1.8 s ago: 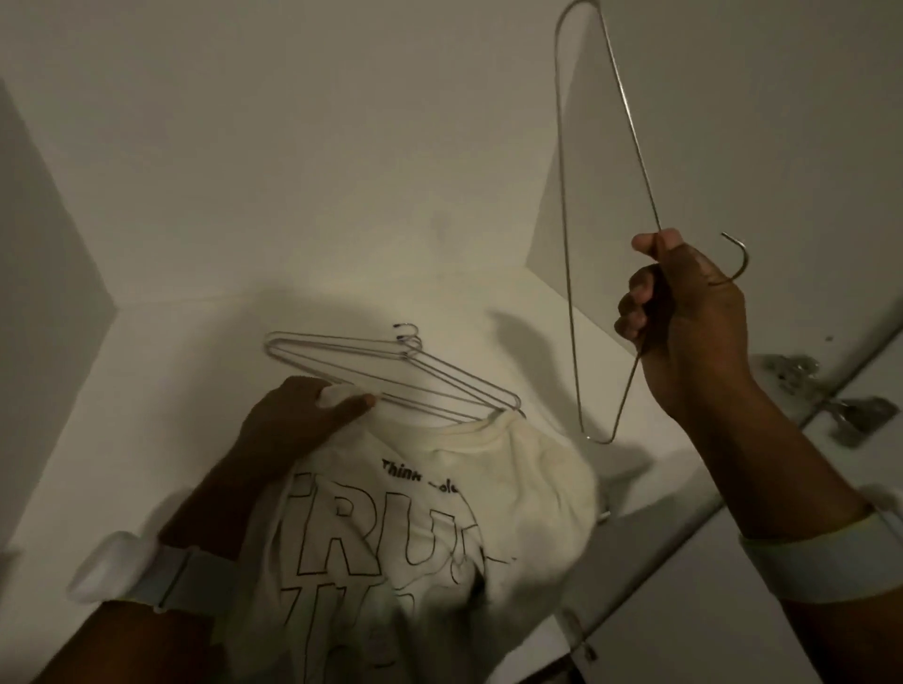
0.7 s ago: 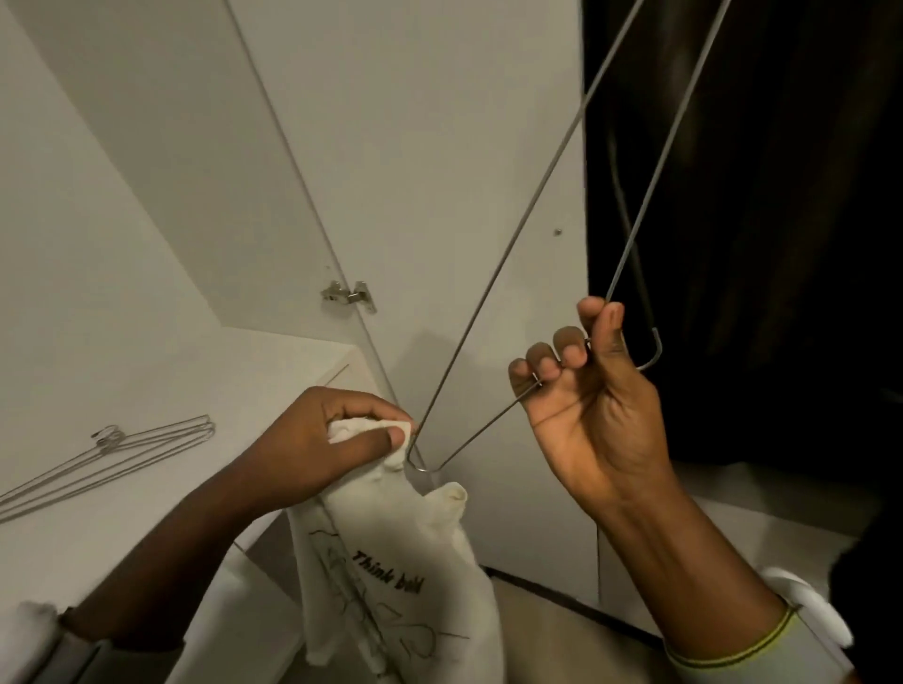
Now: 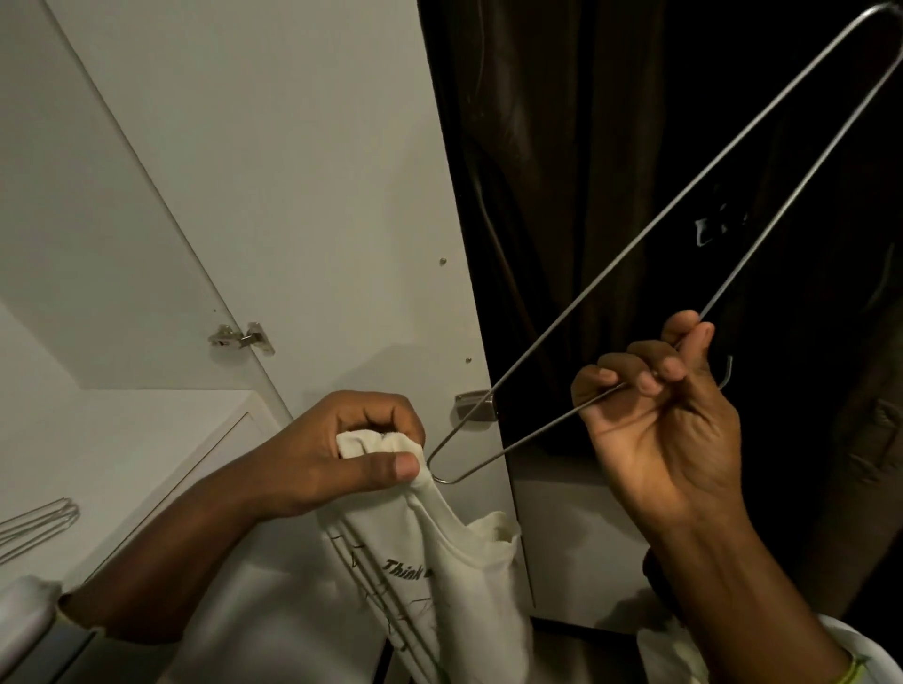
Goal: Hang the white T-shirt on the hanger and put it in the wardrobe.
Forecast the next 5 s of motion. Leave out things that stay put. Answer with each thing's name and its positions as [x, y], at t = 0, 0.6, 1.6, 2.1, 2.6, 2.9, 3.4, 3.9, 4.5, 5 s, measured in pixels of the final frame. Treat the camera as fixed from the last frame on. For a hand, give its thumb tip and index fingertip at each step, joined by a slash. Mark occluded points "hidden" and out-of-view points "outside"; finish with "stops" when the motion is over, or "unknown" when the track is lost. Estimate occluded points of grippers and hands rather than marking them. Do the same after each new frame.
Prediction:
white printed T-shirt: [437, 578] [347, 570] [382, 555] [404, 556] [446, 552] [461, 528] [444, 490] [369, 478] [363, 462] [373, 444]
silver wire hanger: [656, 289] [407, 445] [425, 437] [441, 451] [396, 444] [391, 410] [361, 359] [310, 318] [263, 290] [241, 271]
left hand: [421, 458]/[418, 463] [263, 385]/[281, 385] [183, 409]/[215, 406] [205, 417]/[231, 416] [313, 437]/[320, 442] [321, 431]/[333, 397] [366, 365]/[371, 386] [279, 313]/[282, 346] [234, 280]/[266, 304] [187, 256]/[232, 337]
right hand: [693, 327]/[679, 321] [444, 460]/[430, 479] [472, 432]/[467, 452] [459, 444]/[460, 460] [405, 437]/[411, 453] [396, 398]/[412, 412] [348, 362]/[354, 347] [460, 335]/[477, 353] [431, 303]/[415, 250] [339, 261]/[348, 275]

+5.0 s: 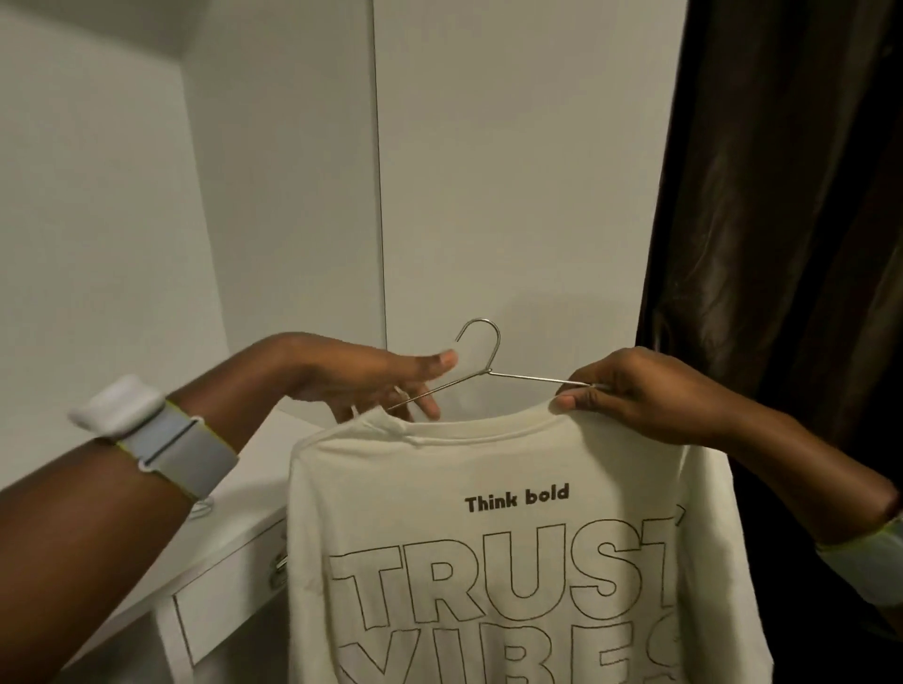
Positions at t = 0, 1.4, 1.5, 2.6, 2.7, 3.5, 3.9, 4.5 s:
white printed T-shirt: [515, 564] [375, 175] [350, 131] [223, 60] [221, 63] [231, 256] stops
silver wire hanger: [490, 384] outside outside outside outside outside hidden hidden
left hand: [458, 361]/[437, 422] outside outside outside outside [129, 115]/[125, 76] [258, 419]/[268, 410] [293, 594]/[300, 578]
right hand: [559, 395]/[549, 403] outside outside outside outside [167, 40]/outside [272, 415]/[275, 400] [331, 630]/[324, 621]

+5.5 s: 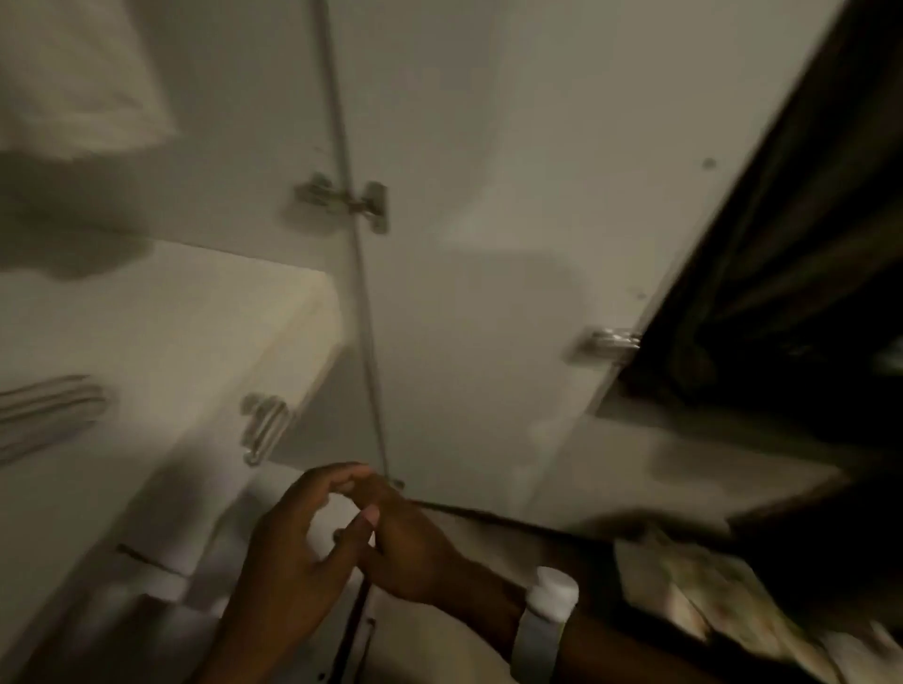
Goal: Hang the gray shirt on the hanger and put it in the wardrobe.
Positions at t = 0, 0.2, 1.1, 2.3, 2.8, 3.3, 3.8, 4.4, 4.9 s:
left hand: [370, 510]/[371, 476] [527, 589]/[544, 577] outside outside outside outside outside outside [655, 354]/[621, 305]
right hand: [343, 528]/[333, 491] [585, 646]/[572, 638] outside outside outside outside outside outside [865, 404]/[822, 402]

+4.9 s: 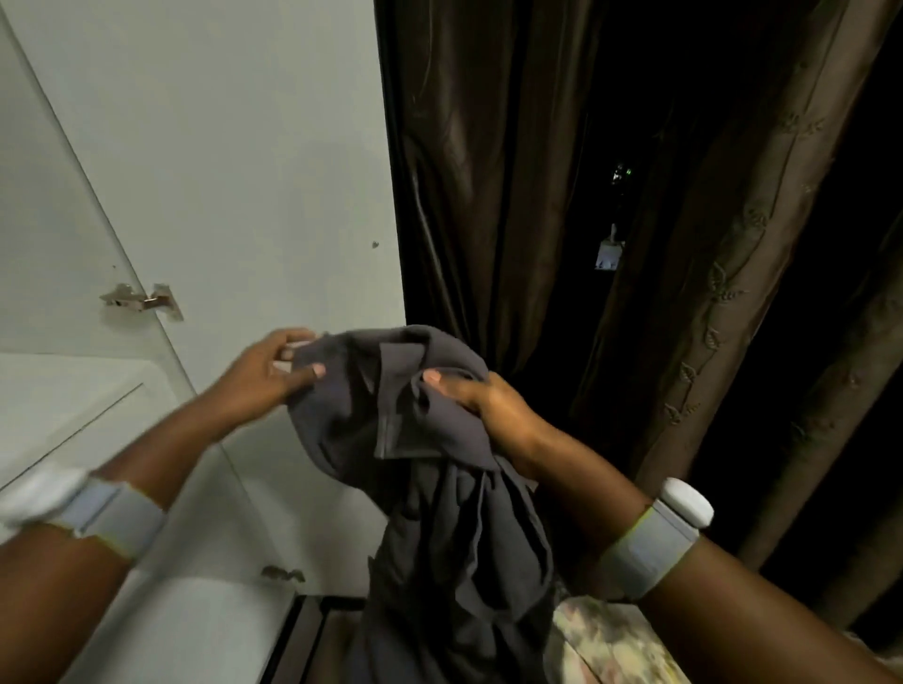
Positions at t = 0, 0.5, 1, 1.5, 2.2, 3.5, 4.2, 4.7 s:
gray hooded button shirt: [444, 487] [404, 521] [321, 586] [338, 531] [282, 542] [308, 513] [280, 489] outside
left hand: [331, 374]/[316, 344] [397, 541]/[381, 492] [337, 437]/[325, 433] [198, 409]/[160, 398] [180, 352]/[204, 347] [251, 426]/[291, 456] [148, 342]/[142, 338] outside
right hand: [435, 382]/[423, 386] [424, 315]/[394, 352] [306, 583]/[380, 478] [305, 356]/[303, 401] [356, 380]/[354, 397] [281, 313]/[262, 329] [381, 331]/[402, 297] [212, 426]/[222, 463]

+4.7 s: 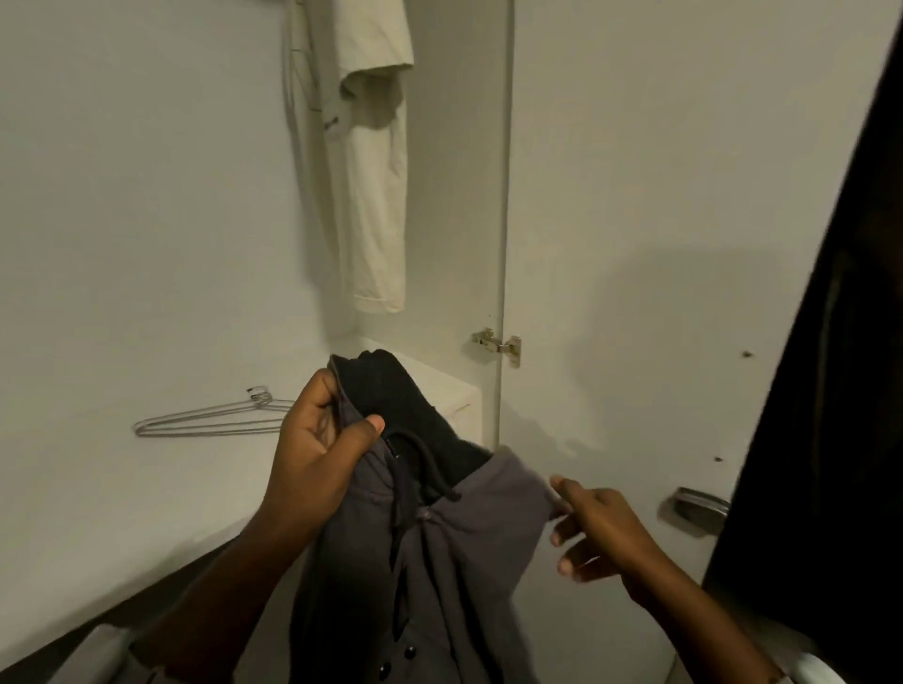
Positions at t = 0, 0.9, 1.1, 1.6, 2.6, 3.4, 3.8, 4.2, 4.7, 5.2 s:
gray hooded button shirt: [423, 543] [265, 513] [263, 505] [266, 510] [281, 546] [482, 589] [524, 578] [503, 584] [492, 574] [563, 619]
blue-tipped wire hanger: [233, 416] [233, 416] [256, 424] [251, 411] [305, 323] [617, 426] [557, 444] [569, 482] [541, 450] [574, 447]
left hand: [373, 422]/[374, 387] [215, 445]/[209, 447] [211, 451]/[204, 456] [211, 446]/[197, 464] [265, 443]/[264, 430] [432, 432]/[443, 405] [477, 393]/[493, 367] [477, 403]/[493, 382] [439, 373]/[457, 360] [534, 391]/[525, 384]
right hand: [554, 482]/[548, 516] [280, 394]/[296, 402] [267, 400]/[279, 401] [254, 392]/[260, 398] [356, 312]/[345, 317] [625, 439]/[600, 448] [595, 481]/[579, 501] [595, 530]/[577, 535] [592, 512]/[551, 442] [548, 532]/[558, 537]

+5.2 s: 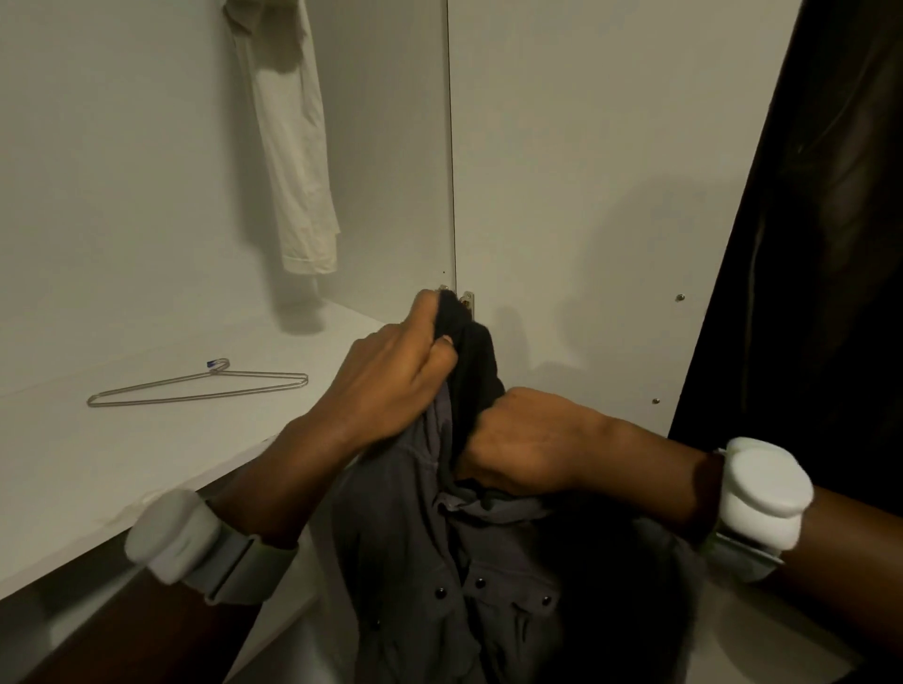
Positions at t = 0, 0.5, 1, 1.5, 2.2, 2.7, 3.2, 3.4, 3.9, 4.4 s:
gray hooded button shirt: [487, 550] [534, 506] [516, 446] [433, 225] outside outside outside outside [206, 52] [206, 52]
blue-tipped wire hanger: [482, 387] [513, 383] [531, 303] outside outside outside outside outside outside hidden
left hand: [450, 336]/[443, 330] [452, 397]/[441, 424] [452, 325]/[459, 326] [341, 52]/[348, 55] outside outside outside outside [54, 8]/outside [197, 395]/[137, 383]
right hand: [473, 472]/[482, 476] [514, 392]/[515, 381] [494, 325]/[485, 288] [566, 116]/[550, 154] outside outside outside outside [93, 10]/outside [246, 375]/[265, 354]

